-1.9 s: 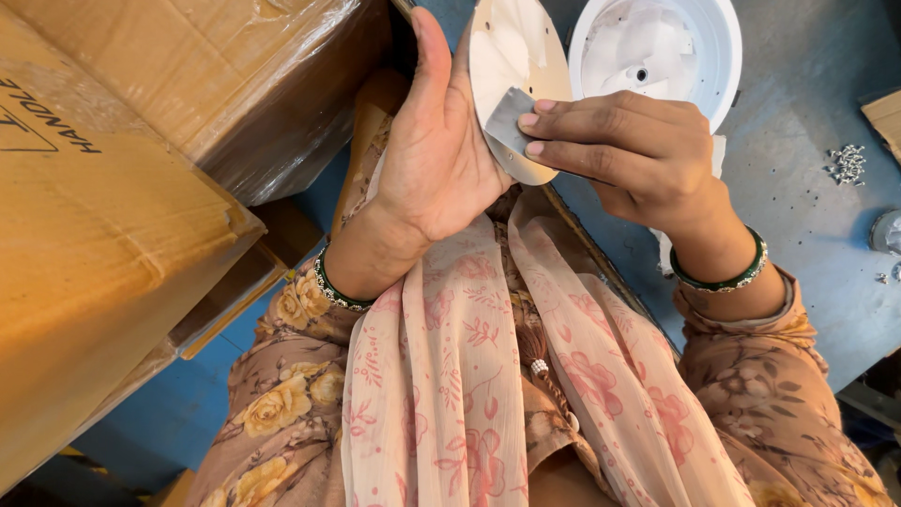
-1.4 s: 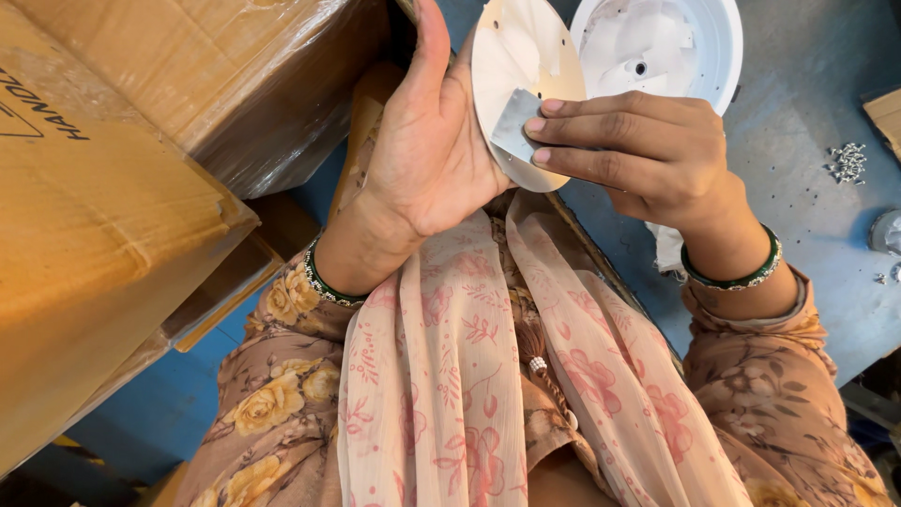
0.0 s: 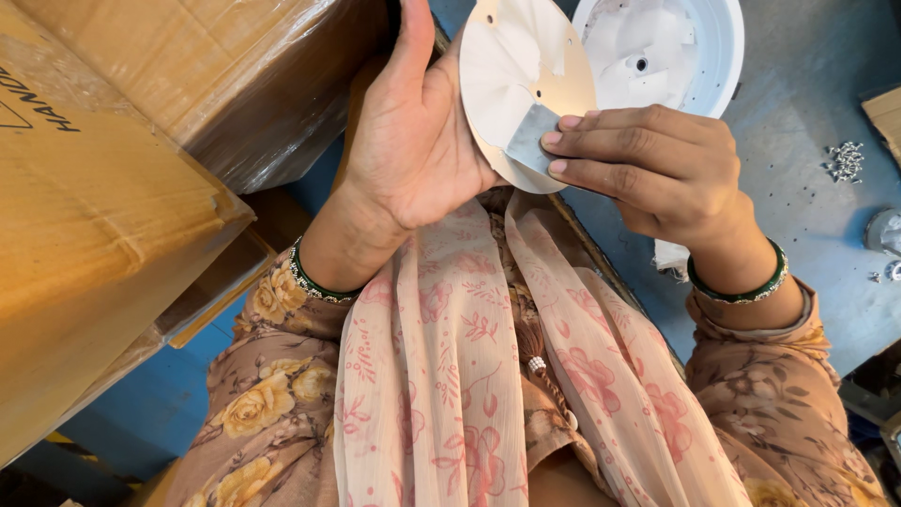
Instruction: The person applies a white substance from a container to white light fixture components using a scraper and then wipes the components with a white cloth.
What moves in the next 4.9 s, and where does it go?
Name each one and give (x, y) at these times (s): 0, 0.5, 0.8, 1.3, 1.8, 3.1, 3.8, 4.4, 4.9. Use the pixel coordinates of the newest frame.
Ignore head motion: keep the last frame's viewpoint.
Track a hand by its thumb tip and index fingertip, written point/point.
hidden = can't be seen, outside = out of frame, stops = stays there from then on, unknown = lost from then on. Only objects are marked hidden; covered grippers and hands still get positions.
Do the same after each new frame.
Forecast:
round LED plate with paste-coated metal back: (529, 89) (521, 83) (518, 82) (521, 48) (504, 64) (484, 54) (519, 88) (522, 98) (526, 110)
flat metal scraper: (542, 144) (540, 153) (543, 155) (556, 133) (523, 155) (512, 154) (537, 163) (550, 170) (560, 174)
left hand: outside/(534, 16) outside/(525, 8) outside/(518, 0) (389, 35)/(528, 26) (386, 65)/outside (395, 50)/outside (409, 34)/(559, 41) (417, 31)/(559, 51) (429, 33)/(579, 52)
right hand: (580, 155)/(559, 161) (586, 157)/(556, 171) (592, 159)/(558, 172) (593, 146)/(575, 142) (553, 153)/(542, 146) (521, 157)/(514, 143) (557, 172)/(549, 167) (567, 190)/(563, 179) (602, 179)/(580, 179)

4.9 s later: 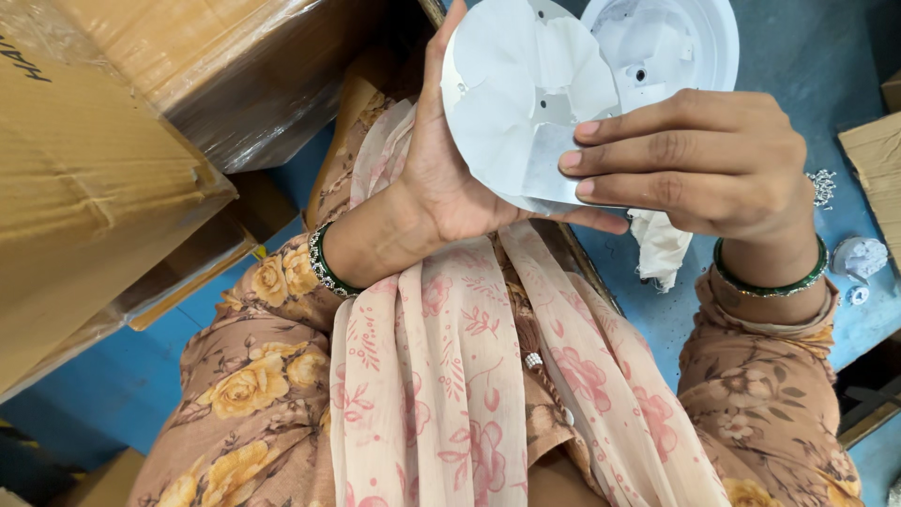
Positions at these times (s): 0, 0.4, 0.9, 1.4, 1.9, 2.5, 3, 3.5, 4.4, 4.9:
round LED plate with paste-coated metal back: (534, 103) (530, 105) (499, 77) (504, 65) (466, 37) (486, 55) (501, 56) (500, 61) (504, 53) (512, 54)
flat metal scraper: (566, 169) (572, 163) (625, 107) (599, 57) (542, 107) (557, 53) (572, 70) (575, 76) (585, 51) (580, 41)
left hand: (442, 12)/(593, 49) (436, 12)/(584, 46) (377, 47)/(550, 1) (402, 122)/outside (375, 68)/outside (390, 78)/outside (413, 89)/outside (409, 84)/outside (426, 85)/outside (446, 85)/outside
right hand: (608, 178)/(586, 176) (622, 164)/(593, 167) (645, 105)/(647, 103) (609, 73)/(609, 43) (572, 128)/(561, 104) (583, 80)/(568, 47) (589, 75)/(584, 51) (598, 78)/(592, 60) (617, 55)/(616, 40) (597, 47)/(591, 21)

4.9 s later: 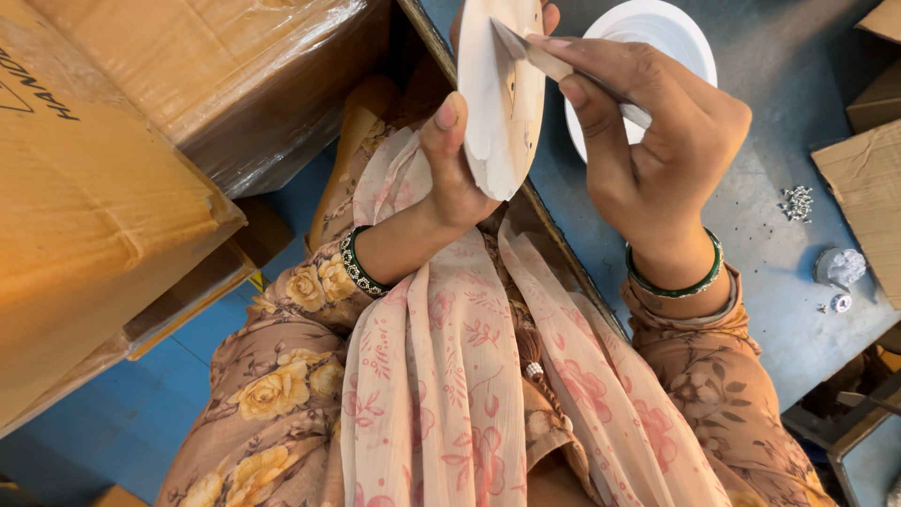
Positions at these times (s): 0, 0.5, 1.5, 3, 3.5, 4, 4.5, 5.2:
round LED plate with paste-coated metal back: (501, 82) (504, 80) (490, 86) (455, 73) (450, 70) (449, 64) (460, 67) (446, 61)
flat metal scraper: (563, 70) (544, 86) (600, 111) (547, 126) (545, 133) (548, 141) (556, 116) (599, 141)
left hand: (441, 111)/(507, 15) (448, 101)/(507, 15) (398, 75)/(514, 12) (388, 76)/(466, 30) (383, 71)/(459, 38) (376, 69)/(435, 52) (369, 56)/(449, 31) (344, 46)/(426, 13)
right hand: (578, 75)/(571, 54) (564, 93)/(559, 77) (611, 119)/(599, 102) (544, 129)/(539, 110) (548, 139)/(538, 119) (559, 144)/(547, 126) (569, 116)/(552, 101) (599, 123)/(588, 119)

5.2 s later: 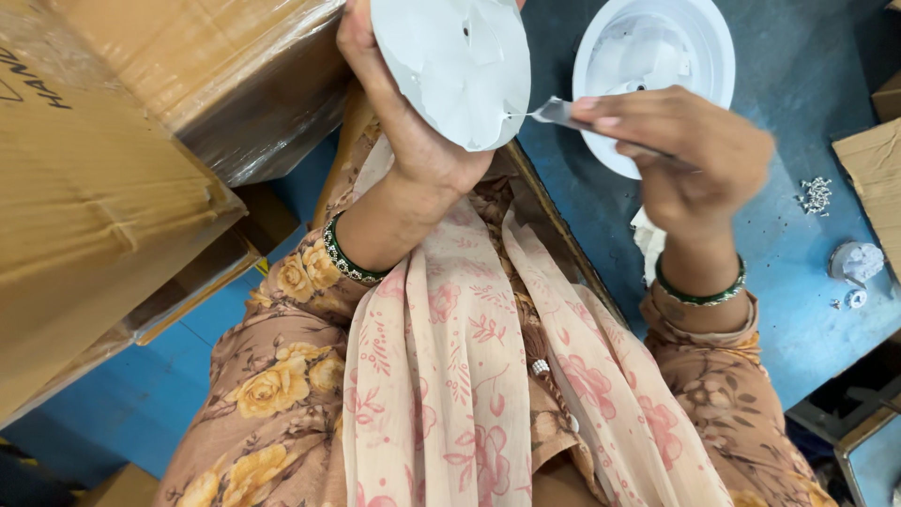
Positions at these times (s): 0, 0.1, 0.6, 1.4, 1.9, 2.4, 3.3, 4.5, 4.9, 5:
round LED plate with paste-coated metal back: (453, 45) (453, 44) (460, 44) (472, 39) (507, 44) (512, 48) (494, 48) (476, 45) (464, 34) (459, 28)
flat metal scraper: (612, 134) (633, 130) (577, 132) (598, 144) (610, 137) (611, 144) (786, 103) (543, 148) (552, 169) (557, 177)
left hand: (347, 27)/outside (346, 28)/outside (376, 46)/(417, 13) (381, 43)/(440, 31) (441, 37)/(484, 34) (461, 56)/(491, 6) outside (401, 45)/(479, 23) (400, 52)/(464, 14) (377, 37)/outside
right hand: (613, 115)/(601, 110) (626, 116)/(618, 109) (586, 121)/(565, 108) (605, 143)/(597, 128) (605, 129)/(606, 121) (627, 139)/(624, 134) (816, 109)/(802, 91) (557, 138)/(540, 123) (555, 160)/(546, 149) (571, 163)/(559, 153)

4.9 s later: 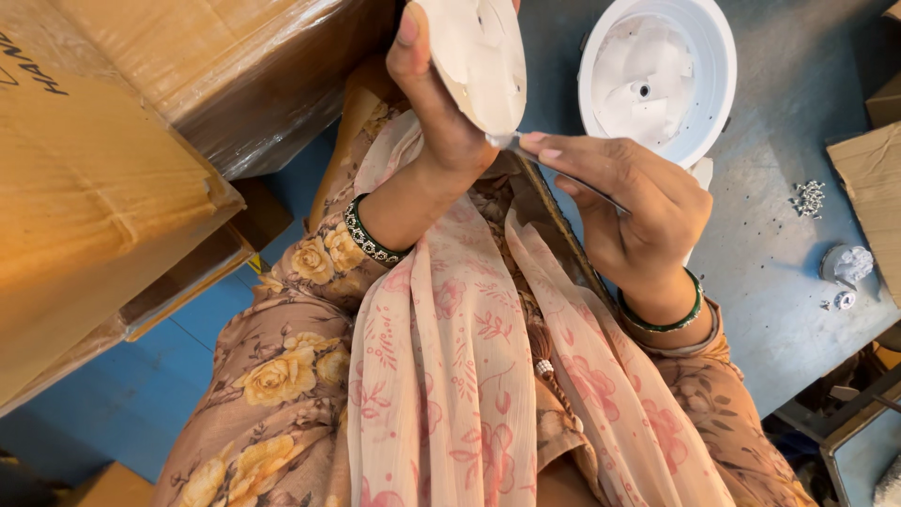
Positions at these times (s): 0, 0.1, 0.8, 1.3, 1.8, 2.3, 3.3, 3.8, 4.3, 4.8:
round LED plate with paste-coated metal back: (474, 31) (469, 25) (514, 29) (557, 34) (586, 81) (589, 78) (587, 76) (591, 80) (580, 74) (556, 60)
flat metal scraper: (560, 169) (565, 177) (790, 134) (738, 187) (663, 180) (711, 141) (708, 166) (686, 146) (667, 135) (647, 116)
left hand: (410, 46)/(474, 11) (386, 29)/outside outside outside (536, 47)/(609, 34) (542, 65)/(593, 9) (544, 79)/outside (555, 90)/outside (556, 109)/outside (561, 181)/outside
right hand: (563, 160)/(555, 149) (578, 164)/(568, 153) (810, 154)/(796, 147) (750, 199)/(745, 198) (706, 191)/(692, 177) (748, 163)/(750, 131) (665, 182)/(671, 168) (639, 165)/(661, 148) (632, 163)/(648, 151) (623, 150)/(627, 149)

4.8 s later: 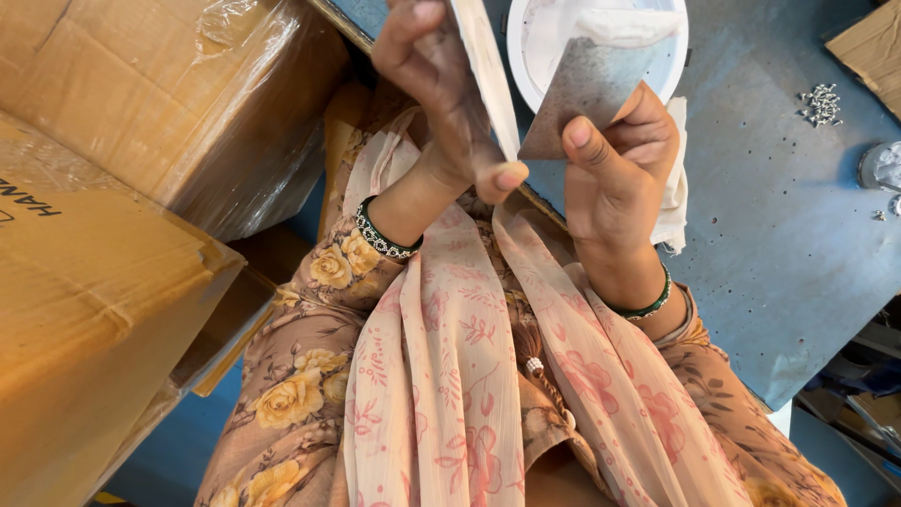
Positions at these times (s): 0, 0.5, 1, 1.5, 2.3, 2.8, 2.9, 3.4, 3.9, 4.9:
round LED plate with paste-coated metal back: (483, 59) (448, 66) (475, 73) (455, 70) (483, 65) (504, 54) outside outside (668, 23) (590, 53)
flat metal scraper: (597, 85) (647, 74) (600, 138) (582, 122) (591, 49) (620, 28) (675, 12) (738, 48) (877, 62) (820, 92)
left hand: (524, 172)/(419, 15) (513, 193)/(384, 58) (514, 186)/(394, 52) (505, 171)/(396, 32) (552, 173)/(459, 81) (553, 152)/(456, 48) (488, 41)/outside outside (668, 88)/outside (586, 59)/(594, 12)
right hand: (579, 126)/(588, 122) (617, 122)/(613, 107) (562, 164)/(595, 149) (558, 159)/(571, 141) (575, 96)/(577, 92) (603, 69)/(610, 59) (638, 64)/(650, 49) (686, 78)/(707, 60) (822, 92)/(835, 96) (799, 109)/(791, 124)

